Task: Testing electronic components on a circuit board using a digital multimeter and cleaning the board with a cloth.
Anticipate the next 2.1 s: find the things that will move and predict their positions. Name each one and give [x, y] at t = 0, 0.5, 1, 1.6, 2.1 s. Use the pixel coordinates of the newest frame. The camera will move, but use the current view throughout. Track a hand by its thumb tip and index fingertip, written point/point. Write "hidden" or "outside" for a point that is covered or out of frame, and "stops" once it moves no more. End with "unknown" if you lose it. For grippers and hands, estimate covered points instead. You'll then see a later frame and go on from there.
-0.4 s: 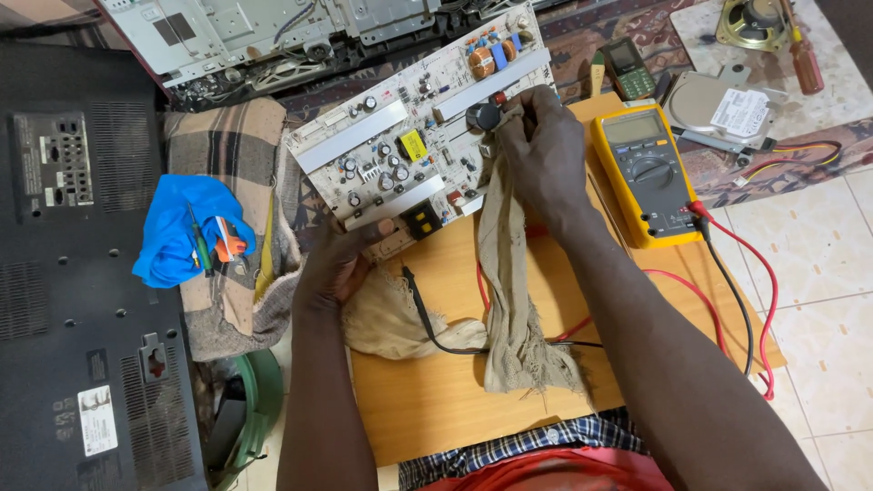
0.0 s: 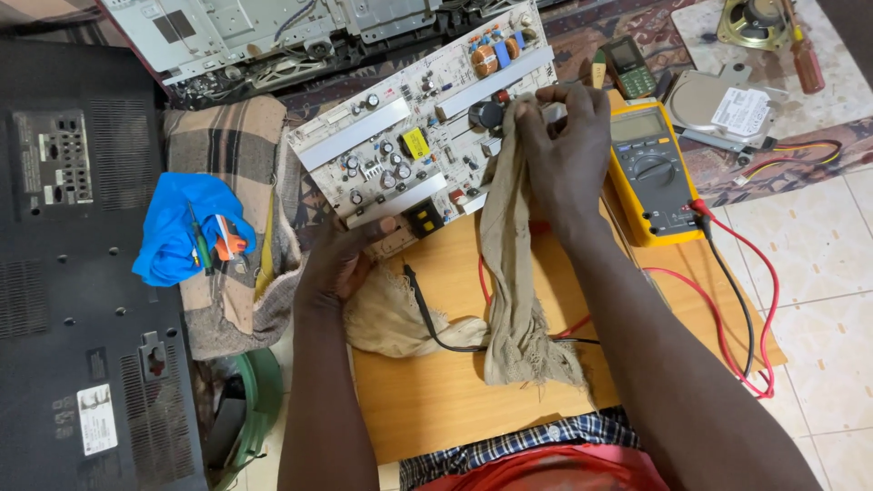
long grey-beige cleaning cloth: [511, 270] [510, 275] [509, 283] [510, 293] [509, 298]
right hand: [525, 100]/[537, 101] [506, 131]/[521, 130] [495, 141]/[511, 139] [470, 174]/[489, 170] [472, 194]/[474, 193]

